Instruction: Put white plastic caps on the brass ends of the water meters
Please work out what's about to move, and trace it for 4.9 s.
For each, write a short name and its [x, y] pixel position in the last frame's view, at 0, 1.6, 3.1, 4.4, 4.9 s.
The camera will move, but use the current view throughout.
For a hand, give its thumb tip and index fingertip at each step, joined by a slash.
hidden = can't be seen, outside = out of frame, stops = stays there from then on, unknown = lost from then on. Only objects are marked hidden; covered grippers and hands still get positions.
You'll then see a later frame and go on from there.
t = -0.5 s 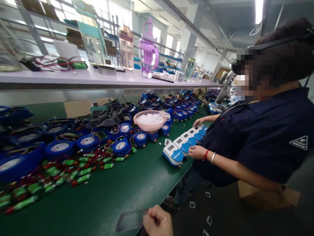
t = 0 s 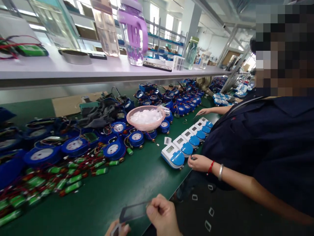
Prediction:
small gray-bordered display panel: [134, 212] outside outside outside outside
right hand: [149, 209]/[151, 218] outside outside stops

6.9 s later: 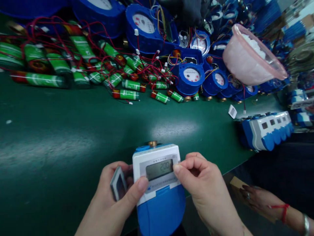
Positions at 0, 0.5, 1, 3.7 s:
blue and white water meter: [159, 190] [167, 177] [163, 181] hidden
right hand: [177, 168]/[178, 176] [181, 163]/[184, 172] [168, 166]/[182, 146] unknown

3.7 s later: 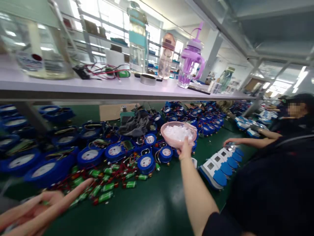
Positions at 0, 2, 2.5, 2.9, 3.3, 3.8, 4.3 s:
pink basket of white caps: hidden [127, 222] [127, 222] [127, 222] [126, 225] [109, 231] [109, 231]
small gray-bordered display panel: hidden hidden outside [182, 192] [182, 196] stops

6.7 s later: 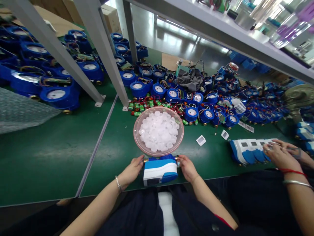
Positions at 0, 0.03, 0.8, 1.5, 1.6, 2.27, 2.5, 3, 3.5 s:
left hand: [143, 161]/[144, 156] [144, 161]/[145, 155] [150, 161]/[148, 158] [148, 163]/[147, 160] [147, 162]/[147, 159] [148, 162]/[149, 156] [143, 147]/[149, 148] [150, 147]/[157, 152] [147, 146]/[150, 149]
right hand: [250, 152]/[239, 150] [242, 153]/[230, 151] [178, 160]/[179, 157] [179, 156]/[177, 156] [177, 158]/[176, 155] [180, 156]/[178, 156] [182, 149]/[175, 148] [181, 144]/[168, 142] [178, 148]/[172, 149]

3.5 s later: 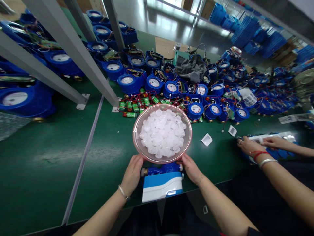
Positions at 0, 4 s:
blue and white water meter: [162, 182] [162, 190]
left hand: [143, 159]/[149, 161] [140, 177]/[138, 186]
right hand: [183, 157]/[176, 156] [141, 200]/[134, 190]

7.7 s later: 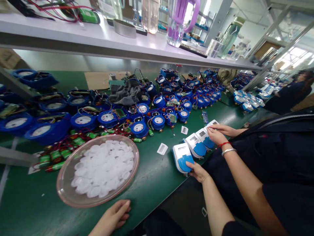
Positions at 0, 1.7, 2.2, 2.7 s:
blue and white water meter: [184, 158] outside outside outside
left hand: [130, 199]/[132, 202] outside [63, 208]/[71, 204] outside
right hand: [209, 132]/[206, 132] outside [100, 191]/[98, 192] [133, 204]/[128, 200]

